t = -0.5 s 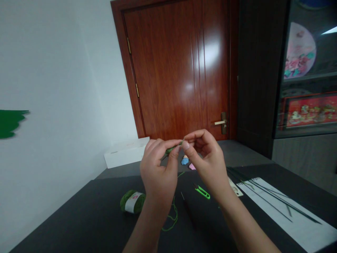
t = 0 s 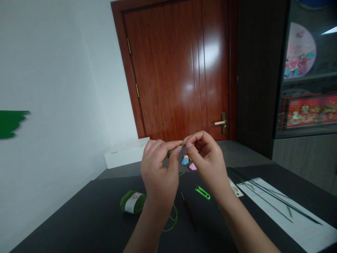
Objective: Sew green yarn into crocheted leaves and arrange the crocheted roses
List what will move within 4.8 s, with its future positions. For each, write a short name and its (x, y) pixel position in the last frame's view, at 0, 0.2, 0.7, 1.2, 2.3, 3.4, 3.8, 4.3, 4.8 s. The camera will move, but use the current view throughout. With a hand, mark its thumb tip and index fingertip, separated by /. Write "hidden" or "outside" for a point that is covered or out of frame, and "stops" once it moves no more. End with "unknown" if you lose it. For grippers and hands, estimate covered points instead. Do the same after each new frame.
left hand: (180, 147)/(184, 146) (181, 147)/(184, 146) (180, 148)/(181, 146) (183, 148)/(181, 146) (181, 148)/(181, 147) (180, 148)/(181, 147) (181, 146)/(183, 148) (181, 148)/(186, 153) (181, 147)/(183, 146)
right hand: (185, 143)/(189, 145) (183, 144)/(186, 142) (183, 144)/(186, 147) (184, 143)/(187, 147) (183, 144)/(186, 147) (182, 143)/(186, 147) (183, 142)/(185, 146) (183, 143)/(185, 144) (190, 136)/(187, 138)

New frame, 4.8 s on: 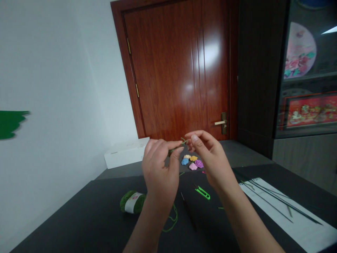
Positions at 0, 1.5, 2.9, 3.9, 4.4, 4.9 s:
green crocheted leaf: (172, 151) (177, 151) (173, 148) (181, 150) (186, 154) (189, 159)
metal yarn needle: (184, 140) (191, 139) (186, 144) (191, 143) (193, 143) (214, 140)
left hand: (181, 147)/(183, 146) (181, 153)/(181, 154) (180, 152)/(176, 145) (185, 153)/(174, 142) (186, 152)/(180, 144) (186, 157)/(184, 149)
right hand: (191, 136)/(187, 138) (190, 138)/(192, 145) (187, 149)/(190, 153) (186, 147)/(187, 143) (187, 142)/(192, 148) (212, 129)/(218, 136)

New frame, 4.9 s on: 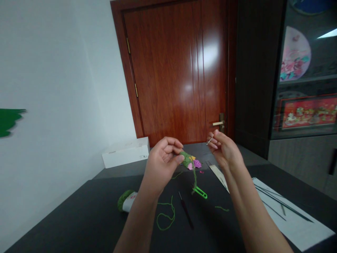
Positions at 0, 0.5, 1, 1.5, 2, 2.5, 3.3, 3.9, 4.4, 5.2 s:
green crocheted leaf: (186, 158) (180, 153) (179, 156) (180, 157) (179, 157) (177, 156) (175, 153) (169, 154) (175, 158) (170, 143)
metal yarn needle: (210, 140) (205, 145) (199, 150) (201, 137) (201, 162) (201, 176) (200, 182) (200, 194) stops
green thread snips: (200, 192) (200, 192) (200, 192) (200, 192) (200, 192) (200, 192) (192, 182) (161, 156) (169, 143) hidden
left hand: (183, 156)/(181, 148) (178, 152)/(177, 147) (178, 153)/(176, 149) (176, 154)/(176, 150) (176, 155)/(178, 151) (176, 155)/(181, 149) (174, 155)/(177, 147) (171, 153)/(174, 149) (173, 153)/(171, 152) (165, 142)/(164, 142)
right hand: (209, 129)/(215, 136) (184, 152)/(182, 149) (187, 144)/(186, 148) (196, 138)/(194, 132) (190, 146)/(189, 147) (204, 186)/(201, 185) (196, 182)/(194, 181) (172, 152)/(177, 156) (185, 138)/(181, 144) (174, 143)/(167, 163)

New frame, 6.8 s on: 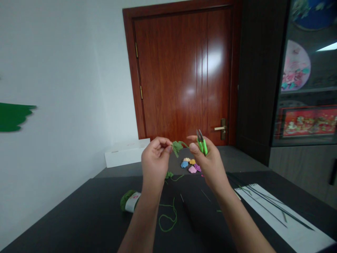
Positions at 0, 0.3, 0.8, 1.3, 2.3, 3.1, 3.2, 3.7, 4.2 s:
green crocheted leaf: (177, 147) (179, 149) (180, 147) (179, 148) (180, 154) (180, 153) (179, 155) (184, 185) (184, 188)
green thread snips: (192, 149) (195, 146) (196, 146) (194, 147) (189, 150) (194, 148) (191, 151) (184, 182) (195, 179)
left hand: (172, 146)/(172, 147) (174, 148)/(174, 149) (175, 147)/(178, 146) (181, 149)/(179, 148) (178, 151)/(177, 151) (181, 158)/(179, 143) (174, 155)/(174, 143) (172, 150)/(172, 148) (168, 161)/(172, 157)

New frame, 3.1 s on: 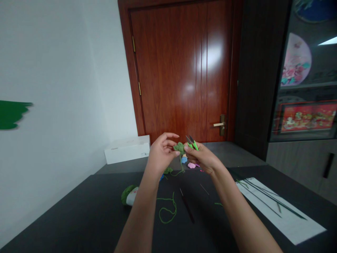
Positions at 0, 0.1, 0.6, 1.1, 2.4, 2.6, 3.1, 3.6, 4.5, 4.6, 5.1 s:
green crocheted leaf: (180, 148) (178, 151) (183, 180) (184, 183) stops
green thread snips: (193, 143) (190, 146) (183, 177) (194, 174) hidden hidden hidden hidden hidden hidden hidden
dark blue crocheted rose: (162, 178) (162, 178) (162, 178) (162, 178) (162, 178) (162, 178) (162, 178) (162, 178) (158, 181) (161, 182) (150, 177)
green crocheted leaf with yarn tail: hidden hidden hidden hidden (167, 173) (167, 173) (167, 173) (167, 173) (160, 181) stops
left hand: (180, 153)/(178, 139) (173, 151)/(174, 139) (171, 146)/(171, 143) (168, 157)/(171, 153) (169, 180)/(171, 179) (160, 175)/(163, 170) (168, 179)/(171, 180) (164, 180)/(169, 172) (158, 178)/(163, 173) (158, 177)/(163, 171) (149, 171)/(147, 169)
right hand: (183, 147)/(186, 151) (182, 151)/(184, 153) (186, 184)/(183, 181) (194, 176)/(193, 174) (188, 190)/(181, 184) (190, 188)/(184, 185) (190, 187)/(182, 184) (189, 187)/(183, 182) stops

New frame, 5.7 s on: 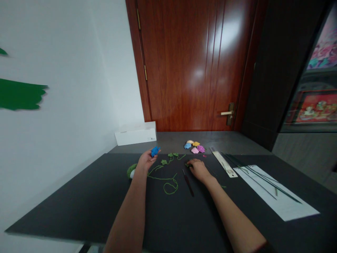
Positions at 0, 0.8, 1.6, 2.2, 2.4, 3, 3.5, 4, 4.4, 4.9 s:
dark blue crocheted rose: (155, 151) (149, 156) (158, 156) (158, 156) (158, 156) (154, 154) (151, 158) (148, 162) (148, 162) hidden
pink crocheted rose: (195, 150) (195, 150) (195, 150) (195, 150) (192, 148) (184, 151) stops
left hand: (154, 153)/(155, 149) (148, 157)/(145, 152) (159, 158)/(162, 156) (159, 158)/(162, 156) (158, 158)/(162, 156) (154, 155)/(156, 154) (154, 157)/(154, 155) (163, 162)/(166, 157) (161, 157)/(162, 151) (150, 148)/(150, 143)
right hand: (192, 168)/(187, 165) (192, 168)/(187, 165) (199, 154)/(195, 150) (203, 148)/(200, 146) (197, 149)/(193, 148) (195, 151)/(193, 149) (192, 162)/(187, 158) (192, 166)/(187, 164) (194, 159)/(190, 158) (216, 151)/(215, 149)

